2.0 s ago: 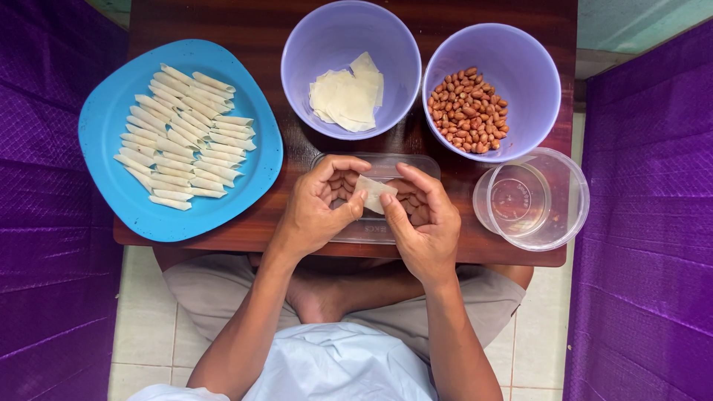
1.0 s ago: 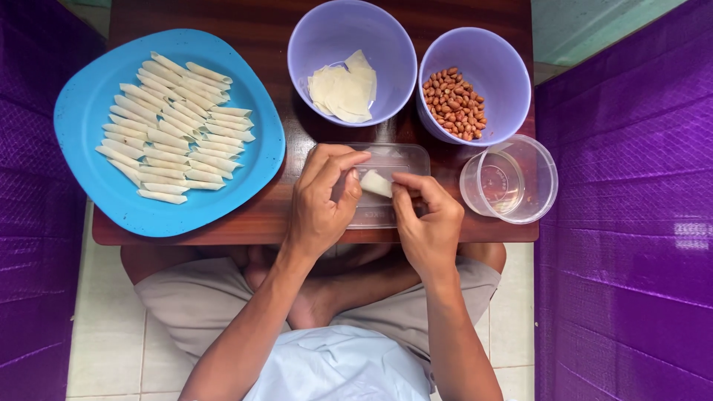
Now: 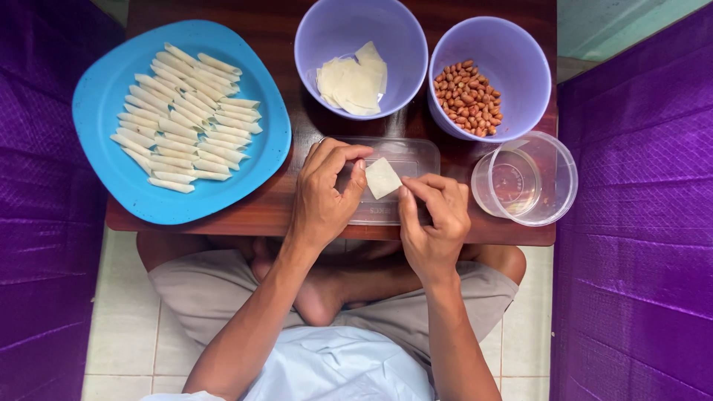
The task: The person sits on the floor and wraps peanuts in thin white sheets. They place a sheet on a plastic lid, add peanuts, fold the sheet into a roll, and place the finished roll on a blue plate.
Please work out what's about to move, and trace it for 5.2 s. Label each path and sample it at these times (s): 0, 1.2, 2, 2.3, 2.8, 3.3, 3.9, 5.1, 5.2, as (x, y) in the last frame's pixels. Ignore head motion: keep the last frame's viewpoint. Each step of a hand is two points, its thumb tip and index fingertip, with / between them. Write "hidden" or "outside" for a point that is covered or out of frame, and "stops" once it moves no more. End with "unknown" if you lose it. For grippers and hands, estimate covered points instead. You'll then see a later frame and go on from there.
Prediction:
left hand: (362, 161)/(370, 152) (439, 66)/(468, 65) (442, 63)/(467, 60) (443, 63)/(463, 62) (465, 63)/(483, 65) (385, 191)/(389, 183) (379, 194)/(380, 192) stops
right hand: (405, 187)/(400, 178) (523, 66)/(505, 66) (473, 104)/(478, 100) (507, 77)/(516, 70) (460, 152)/(452, 145) (401, 190)/(392, 182) (391, 196)/(390, 192) (383, 195)/(384, 192) (381, 202)/(383, 195)

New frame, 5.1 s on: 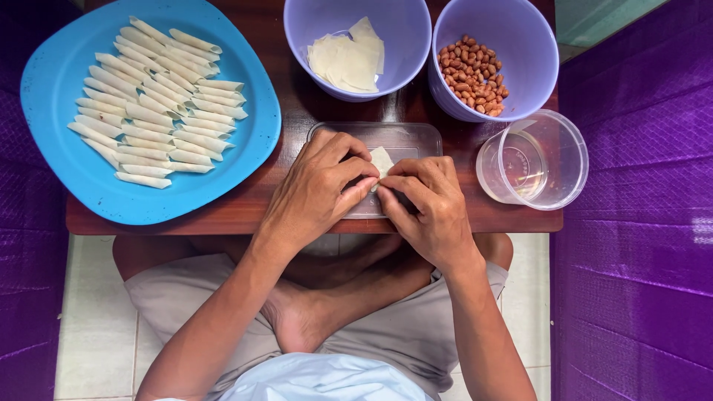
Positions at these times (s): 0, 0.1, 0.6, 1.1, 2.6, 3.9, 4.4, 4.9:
right hand: (381, 186)/(381, 182) (379, 194)/(380, 187) (381, 191)/(380, 187) (382, 189)/(381, 189) (384, 183)/(386, 183) (384, 180)/(386, 178) (395, 183)/(394, 184) (387, 185)/(384, 181)

